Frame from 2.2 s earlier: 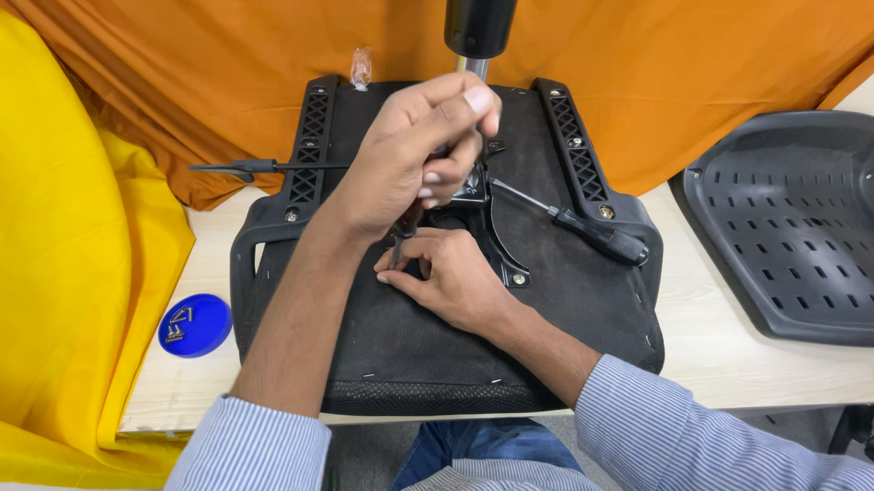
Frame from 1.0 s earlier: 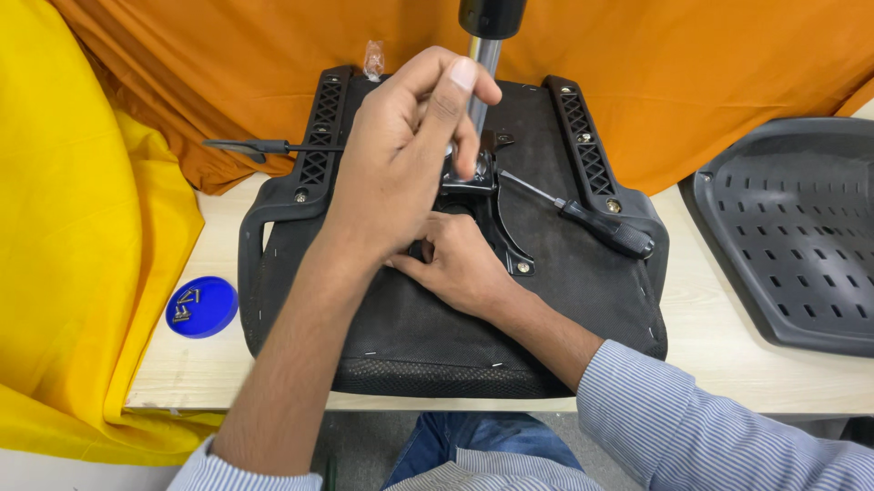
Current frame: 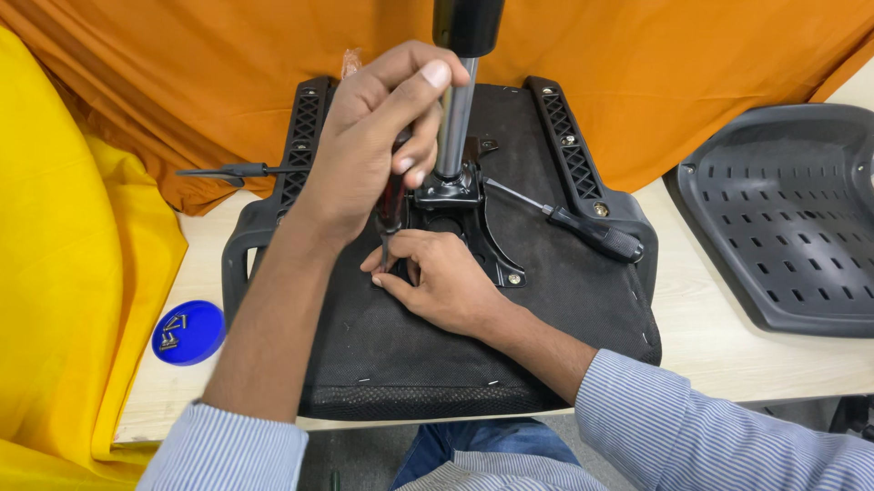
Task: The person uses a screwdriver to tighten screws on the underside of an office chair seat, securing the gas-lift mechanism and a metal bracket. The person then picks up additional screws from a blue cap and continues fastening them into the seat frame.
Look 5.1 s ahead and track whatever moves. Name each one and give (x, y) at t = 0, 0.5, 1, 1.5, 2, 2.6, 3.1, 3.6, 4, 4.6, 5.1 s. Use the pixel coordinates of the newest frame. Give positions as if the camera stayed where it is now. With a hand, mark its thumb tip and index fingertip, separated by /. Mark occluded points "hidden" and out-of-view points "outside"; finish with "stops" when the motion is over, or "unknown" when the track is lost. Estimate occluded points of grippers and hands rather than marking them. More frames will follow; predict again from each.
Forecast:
red and black screwdriver: (392, 202) (398, 212) (403, 221) (423, 213) (359, 195) (381, 223) (403, 251) (330, 199) (316, 209) (331, 230) (360, 207)
left hand: (436, 63)/(467, 88) (482, 100)/(490, 110) (478, 98)/(503, 107) (450, 115)/(484, 152) (370, 57)/(402, 110) (362, 70)/(386, 141) (479, 185)/(474, 239) (270, 104)/(341, 164) (229, 179)/(339, 221) (359, 264)/(355, 245) (373, 285)/(368, 274)
right hand: (377, 280)/(386, 274) (376, 276)/(382, 258) (376, 281)/(375, 267) (375, 279)/(385, 265) (371, 281)/(367, 267) (369, 284)/(375, 271) (368, 286)/(375, 267) (398, 266)/(385, 214) (338, 247)/(297, 171) (336, 223)/(305, 208) (350, 188)/(369, 175)

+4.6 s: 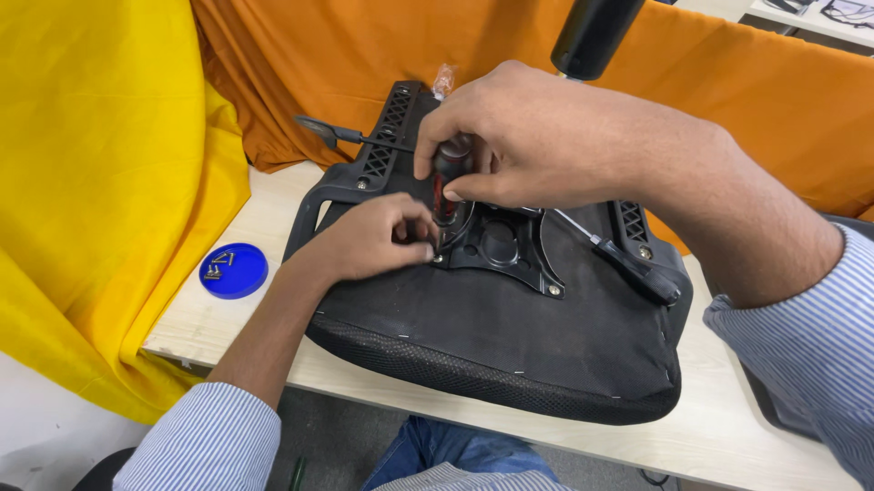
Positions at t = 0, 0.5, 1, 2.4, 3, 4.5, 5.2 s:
red and black screwdriver: (448, 194) (467, 186) (465, 194) (635, 185) (580, 193) (573, 205) (573, 205)
blue plastic cap with screws: (234, 270) (234, 270) (234, 270) (234, 270) (234, 270) (238, 276) (258, 211)
left hand: (430, 245)/(428, 228) (435, 266)/(431, 257) (436, 270)/(433, 261) (468, 235)/(461, 229) (473, 237)/(461, 216) (245, 275)/(248, 263) (267, 241)/(261, 227)
right hand: (456, 187)/(431, 171) (467, 167)/(479, 164) (473, 188)/(465, 179) (672, 195)/(650, 191) (588, 207)/(596, 197) (381, 273)/(381, 265) (386, 272)/(388, 269)

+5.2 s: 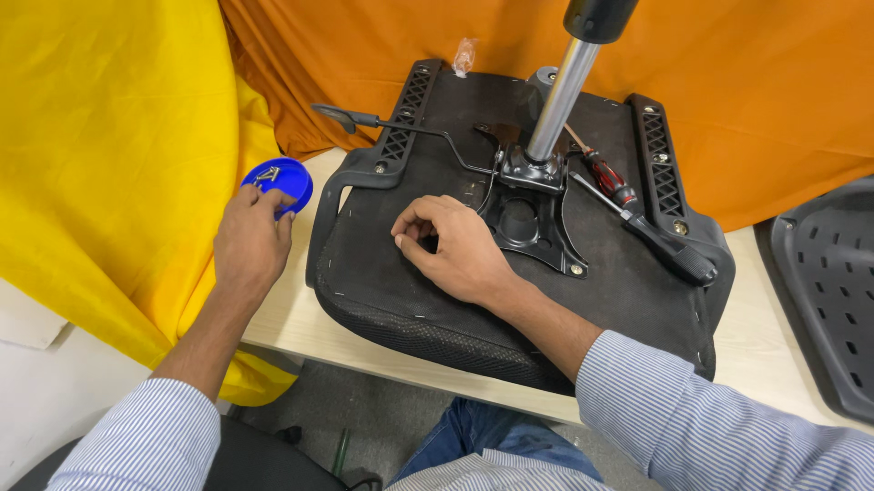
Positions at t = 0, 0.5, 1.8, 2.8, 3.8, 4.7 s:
blue plastic cap with screws: (277, 188) (389, 192) (407, 215) (263, 239) stops
small metal screw: hidden hidden (473, 179) (452, 199) (516, 169) (636, 142)
left hand: (289, 218)/(283, 204) (389, 237)/(390, 219) (437, 258)/(396, 161) (292, 255)/(238, 222) (470, 176)/(440, 140) (577, 186)/(517, 110)
right hand: (399, 242)/(401, 238) (448, 187)/(447, 175) (476, 185)/(476, 180) (447, 206)/(448, 199) (532, 172)/(532, 174) (640, 144)/(638, 143)

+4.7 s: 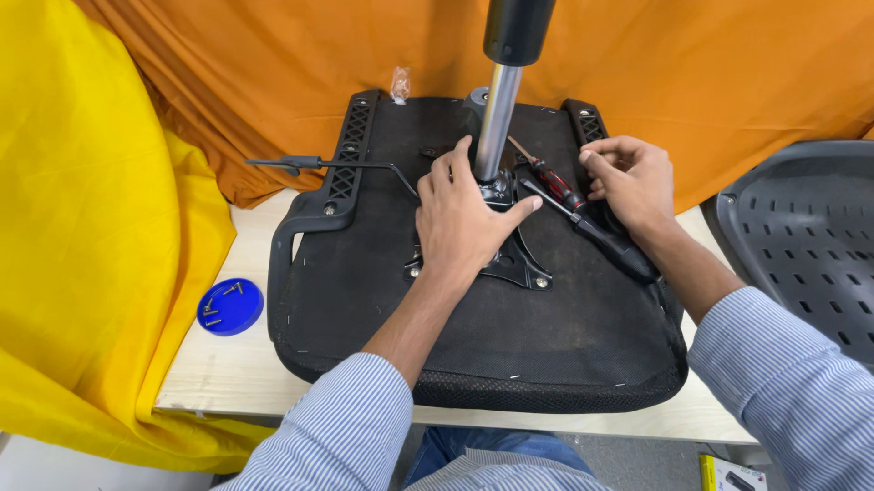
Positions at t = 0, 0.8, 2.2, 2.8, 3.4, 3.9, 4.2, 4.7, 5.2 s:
small metal screw: (584, 155) hidden hidden (638, 118) (595, 157) (623, 140) (759, 21) outside (653, 71)
left hand: (535, 209)/(464, 144) (523, 195)/(450, 122) (524, 192)/(460, 130) (526, 198)/(465, 137) (561, 204)/(545, 190) (624, 195)/(618, 175) (628, 182)/(589, 154) (610, 194)/(571, 174) (621, 181)/(589, 153)
right hand: (588, 158)/(586, 156) (601, 167)/(602, 169) (592, 163)/(593, 169) (653, 117)/(648, 120) (607, 152)/(595, 153) (641, 131)/(626, 132) (824, 19)/(785, 17) outside (749, 48)/(701, 52)

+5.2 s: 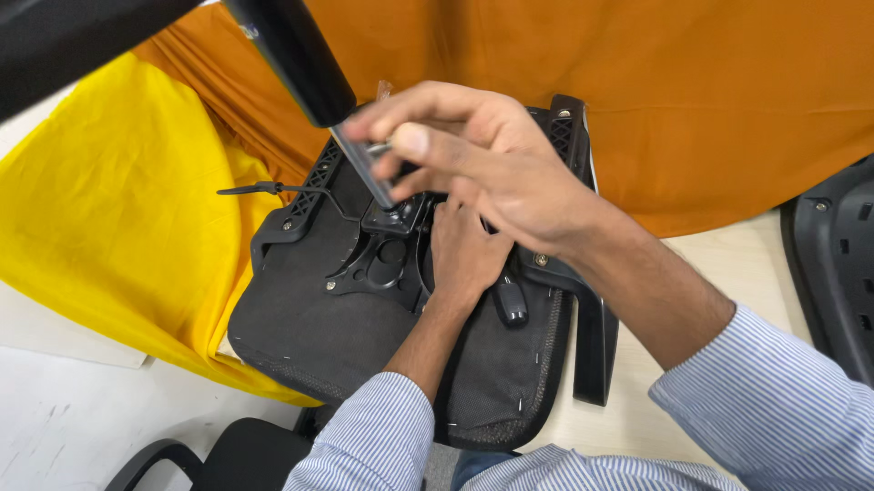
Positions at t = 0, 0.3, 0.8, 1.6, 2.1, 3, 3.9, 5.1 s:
black-handled screwdriver: (507, 289) (507, 289) (507, 289) (507, 289) (507, 289) (507, 289) (507, 289) (510, 197)
small metal screw: (380, 147) (470, 143) (467, 163) (464, 162) (466, 143) hidden (459, 162) (459, 162)
left hand: (515, 213)/(490, 181) (511, 204)/(491, 182) (447, 202)/(452, 179) (449, 182)/(446, 155) (464, 171)/(457, 155) (460, 162)/(458, 127) (488, 188)/(489, 176) (497, 159)/(497, 139)
right hand: (414, 136)/(386, 138) (470, 132)/(465, 136) (465, 155)/(465, 154) (470, 167)/(469, 165) (474, 145)/(481, 145) (512, 198)/(479, 187) (504, 197)/(511, 186) (503, 182)/(515, 201)

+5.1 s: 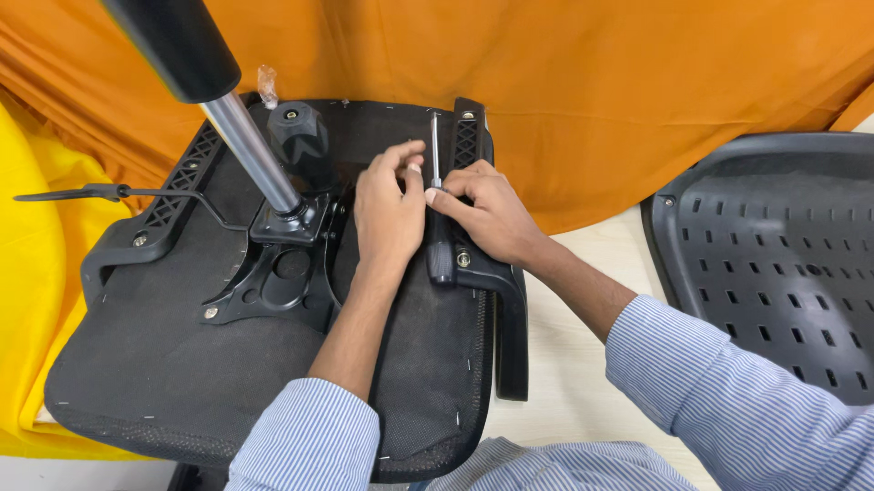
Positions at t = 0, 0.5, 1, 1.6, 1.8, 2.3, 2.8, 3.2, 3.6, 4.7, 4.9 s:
red and black screwdriver: (417, 208) (417, 208) (417, 208) (419, 178) (419, 172) (454, 117) (456, 115) (444, 112) (431, 92) (385, 83) (382, 86)
black-handled screwdriver: (437, 207) (552, 222) (546, 286) stops
left hand: (421, 167)/(421, 146) (431, 213)/(439, 186) (431, 211)/(440, 187) (430, 191)/(434, 163) (436, 166)/(424, 146) (385, 192)/(372, 182) (380, 175)/(370, 173) (378, 168)/(373, 170) (375, 174)/(363, 149) (371, 204)/(362, 180) (377, 204)/(365, 184)
right hand: (429, 191)/(443, 211) (553, 203)/(543, 223) (534, 283)/(562, 300) (480, 182)/(481, 130) (426, 205)/(400, 133) (451, 118)/(471, 101) (465, 93)/(480, 89) (450, 96)/(471, 62) (439, 78)/(458, 50) (383, 77)/(395, 45) (386, 78)/(395, 48)

